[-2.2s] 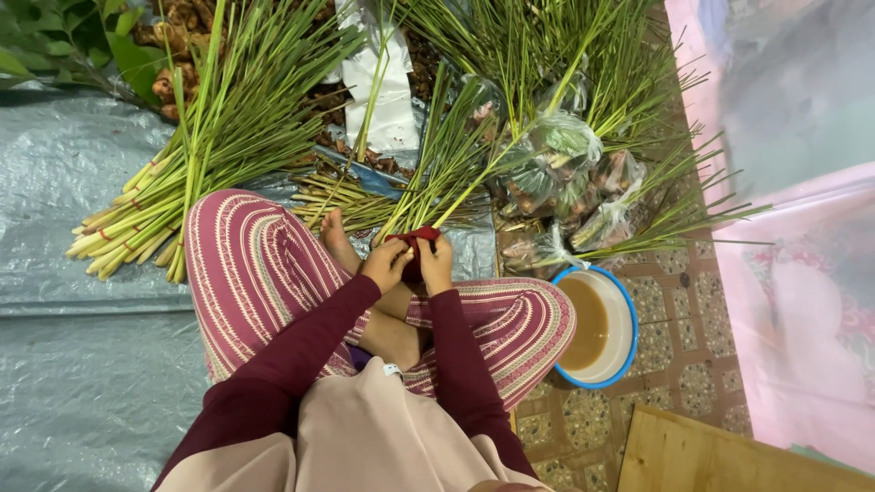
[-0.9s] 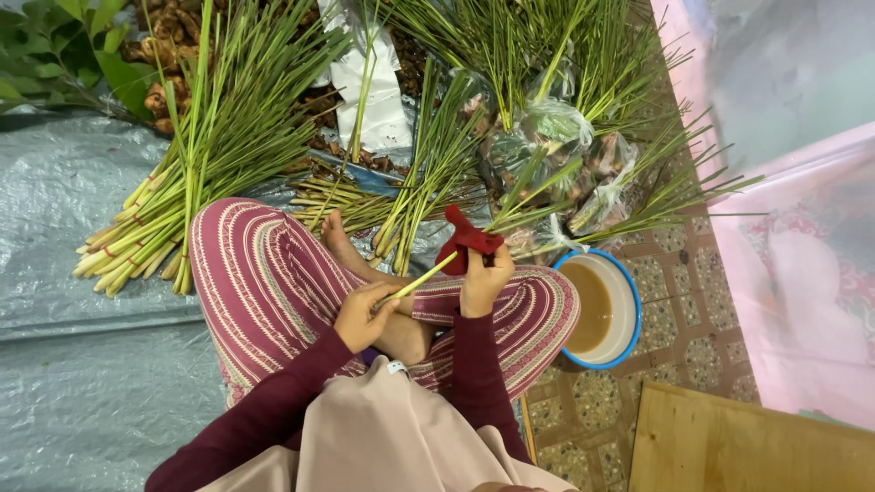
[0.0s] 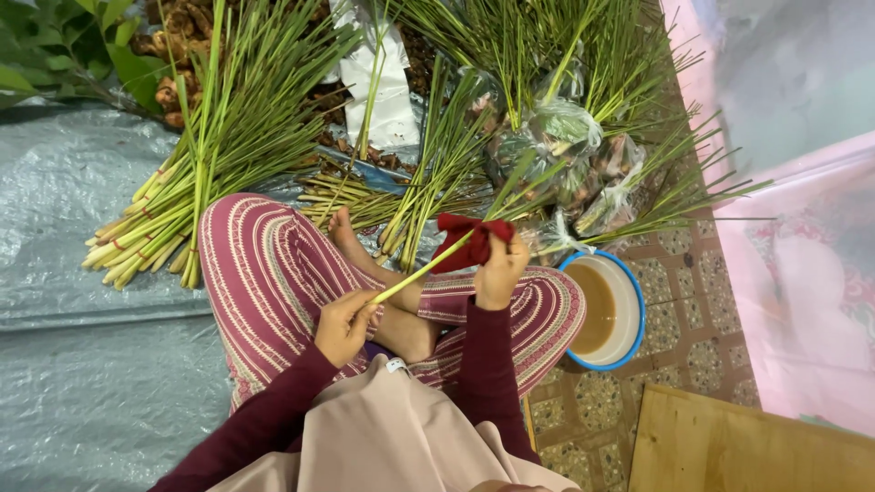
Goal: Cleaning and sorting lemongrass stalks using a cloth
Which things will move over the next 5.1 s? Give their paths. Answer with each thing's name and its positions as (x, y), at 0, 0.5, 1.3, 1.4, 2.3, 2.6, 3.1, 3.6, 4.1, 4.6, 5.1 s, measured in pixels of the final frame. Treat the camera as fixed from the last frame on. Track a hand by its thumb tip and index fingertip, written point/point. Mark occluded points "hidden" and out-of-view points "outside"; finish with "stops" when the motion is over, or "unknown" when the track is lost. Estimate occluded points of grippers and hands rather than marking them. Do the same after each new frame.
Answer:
red cloth: (470, 241) (550, 191) (485, 217) (486, 221) (493, 224) (504, 221) (531, 215) (490, 216) (474, 224) (503, 217) (492, 220)
lemongrass stalk with thick pale base: (472, 235) (424, 222) (509, 180) (509, 181) (501, 197) (499, 209) (486, 220) (507, 183) (499, 190) (502, 212) (505, 200)
left hand: (373, 302)/(386, 295) (338, 294)/(345, 284) (426, 256)/(432, 246) (426, 257)/(431, 246) (424, 274)/(429, 262) (414, 287)/(418, 277) (396, 293)/(399, 283) (423, 266)/(440, 267) (429, 275)/(444, 278) (422, 292)/(435, 297) (422, 281)/(433, 290)
right hand: (491, 225)/(489, 221) (594, 183)/(600, 178) (479, 212)/(487, 217) (478, 212)/(486, 215) (502, 204)/(499, 208) (520, 200)/(518, 200) (554, 199)/(556, 196) (500, 199)/(474, 188) (485, 211)/(480, 218) (512, 207)/(515, 206) (491, 204)/(487, 214)

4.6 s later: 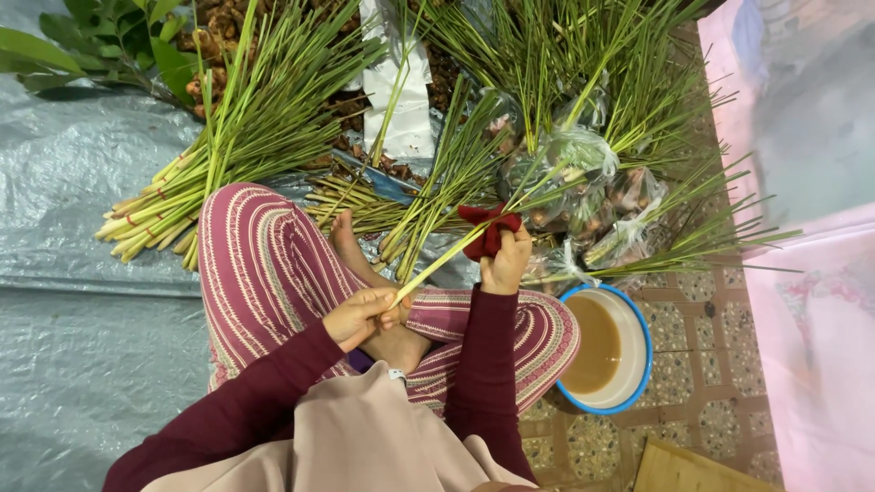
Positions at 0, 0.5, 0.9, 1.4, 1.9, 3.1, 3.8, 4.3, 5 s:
red cloth: (488, 230) (467, 227) (461, 239) (471, 234) (446, 242) (447, 240) (489, 233) (465, 237) (489, 235)
lemongrass stalk with thick pale base: (485, 224) (485, 210) (484, 218) (487, 224) (482, 209) (475, 216) (487, 235) (481, 232) (470, 255)
left hand: (393, 294)/(407, 302) (394, 283)/(405, 294) (395, 294)/(410, 301) (395, 299)/(409, 301) (399, 289)/(412, 285) (398, 295)/(403, 283) (398, 306)/(408, 300) (393, 306)/(398, 297) (375, 321)/(383, 311)
right hand: (499, 221)/(501, 220) (467, 211)/(462, 221) (475, 221)/(475, 222) (490, 222)/(491, 226) (462, 228)/(459, 232) (459, 221)/(454, 229) (504, 225)/(508, 227) (484, 226)/(485, 227) (516, 223)/(518, 219)

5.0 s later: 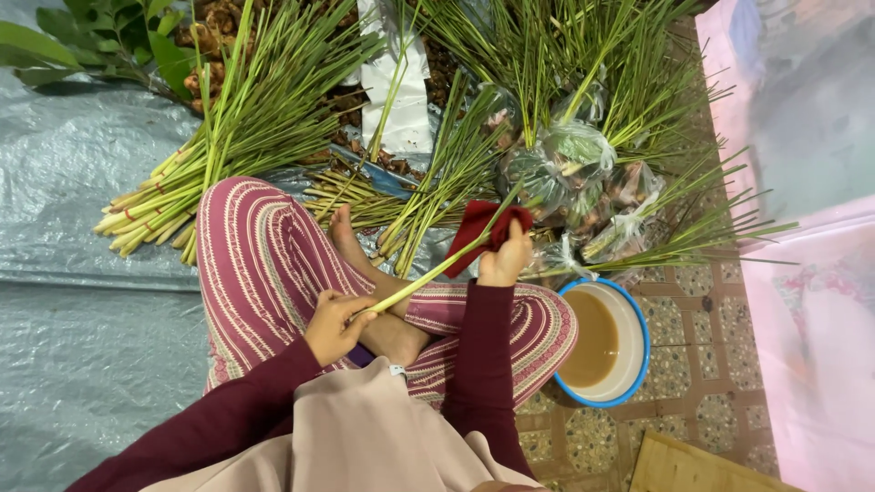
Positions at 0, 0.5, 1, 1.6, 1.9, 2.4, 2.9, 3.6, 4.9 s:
red cloth: (487, 230) (513, 235) (487, 221) (478, 226) (457, 228) (474, 228) (494, 231) (543, 231) (466, 231)
lemongrass stalk with thick pale base: (468, 249) (465, 277) (451, 215) (462, 212) (471, 228) (474, 242) (469, 261) (437, 248) (474, 241)
left hand: (374, 314)/(381, 304) (368, 330)/(374, 324) (364, 300)/(375, 296) (381, 293)/(392, 289) (386, 302)/(395, 298) (383, 312)/(394, 312) (374, 324)/(383, 320) (343, 312)/(358, 312) (381, 306)/(391, 306)
right hand: (514, 218)/(516, 214) (550, 225)/(548, 221) (553, 224)/(544, 211) (488, 213)/(486, 202) (480, 222)/(479, 218) (494, 224)/(497, 223) (521, 219)/(525, 219) (563, 227)/(557, 224) (485, 222)/(488, 227)

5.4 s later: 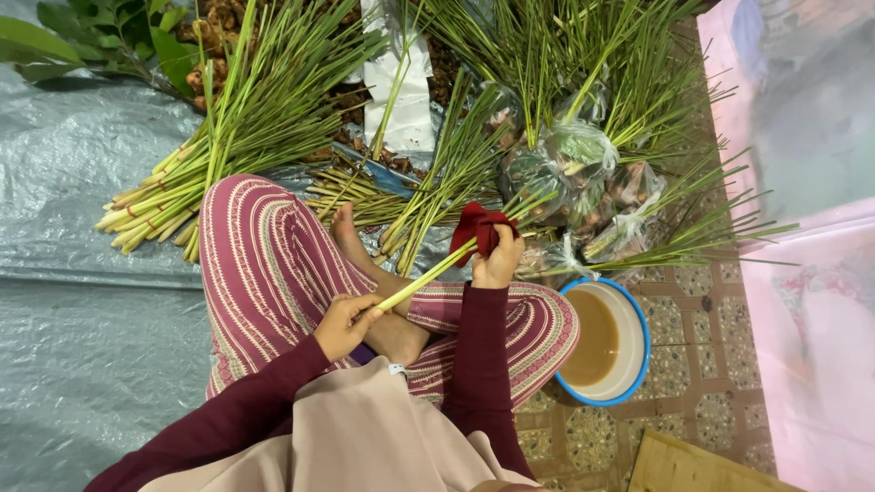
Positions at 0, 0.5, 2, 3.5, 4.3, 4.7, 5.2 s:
red cloth: (480, 231) (531, 231) (447, 260) (393, 257) (453, 254) (563, 251) (540, 234)
lemongrass stalk with thick pale base: (474, 242) (451, 275) (474, 240) (480, 168) (257, 103) (362, 37) (402, 18)
slender lemongrass stalk: (396, 83) (396, 83) (396, 83) (396, 83) (396, 83) (396, 83) (409, 28)
left hand: (381, 310)/(391, 309) (354, 325)/(364, 324) (395, 299)/(398, 304) (382, 260)/(387, 257) (327, 173)/(340, 168) (368, 100)/(372, 102) (398, 83)/(396, 89)
right hand: (494, 222)/(501, 225) (555, 226)/(558, 227) (470, 241)/(462, 248) (402, 253)/(396, 244) (457, 244)/(464, 238) (564, 238)/(571, 240) (554, 223)/(559, 220)

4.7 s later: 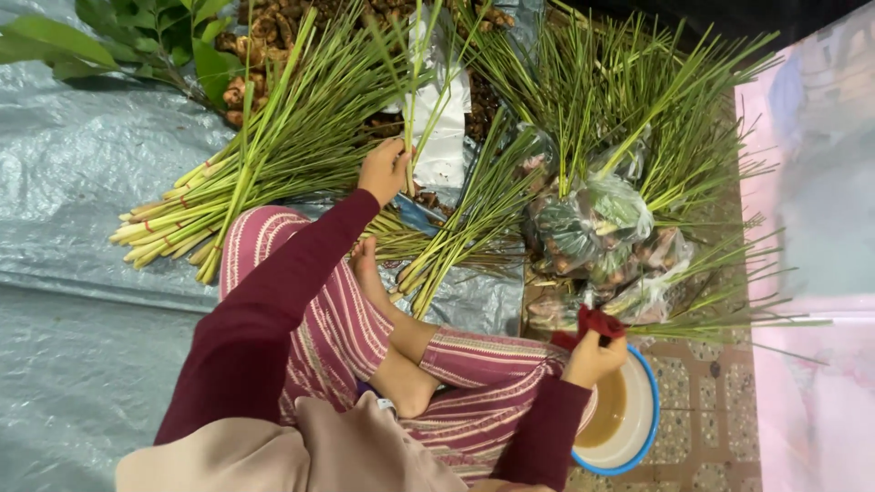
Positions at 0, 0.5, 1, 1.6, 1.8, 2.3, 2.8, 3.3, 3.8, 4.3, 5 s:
red cloth: (591, 327) (569, 306) (564, 297) (559, 302) (561, 308) (562, 329) (557, 316) (554, 298) stops
lemongrass stalk with thick pale base: (412, 90) (449, 61) (441, 88) (425, 111) (427, 112) (424, 136) (429, 106) (436, 89) (463, 75) (471, 80) (419, 57)
slender lemongrass stalk: (439, 107) (452, 67) (454, 91) (437, 111) (438, 111) (436, 135) (440, 110) (443, 95) (478, 102) (476, 90) (427, 60)
left hand: (409, 154)/(412, 155) (436, 127)/(433, 132) (417, 153)/(420, 136) (392, 193)/(390, 181) (396, 187)/(392, 183) (389, 235)/(389, 231) (404, 191)/(407, 178) (410, 164)/(404, 150) (439, 152)/(430, 128) (439, 159)/(438, 141) (431, 147)/(412, 133)
right hand: (593, 314)/(601, 317) (584, 297)/(590, 294) (579, 290)/(583, 285) (572, 288)/(579, 289) (573, 294)/(580, 295) (570, 317)/(581, 318) (568, 306)/(578, 306) (565, 285)/(573, 287) stops

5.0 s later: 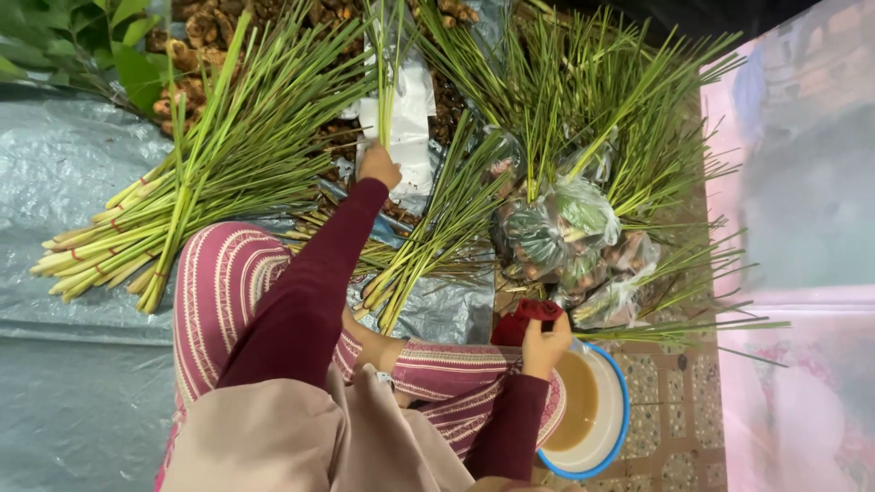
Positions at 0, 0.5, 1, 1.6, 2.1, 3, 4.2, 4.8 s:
red cloth: (526, 321) (516, 327) (528, 391) (583, 488) (580, 412) (466, 338) (488, 349) (399, 322)
lemongrass stalk with thick pale base: (381, 75) (366, 127) stops
slender lemongrass stalk: (391, 78) (374, 129) stops
left hand: (398, 167)/(378, 151) (397, 367)/(401, 347) (383, 368)/(366, 370) (415, 383)/(404, 375) (433, 389)/(408, 378) (388, 294)/(383, 287) (373, 289)/(373, 270) (389, 317)/(397, 307)
right hand: (536, 309)/(542, 309) (533, 313)/(541, 314) (568, 394)/(574, 385) outside (638, 425)/(630, 413) (472, 345)/(509, 345) (534, 357)/(518, 336) (399, 322)/(392, 311)

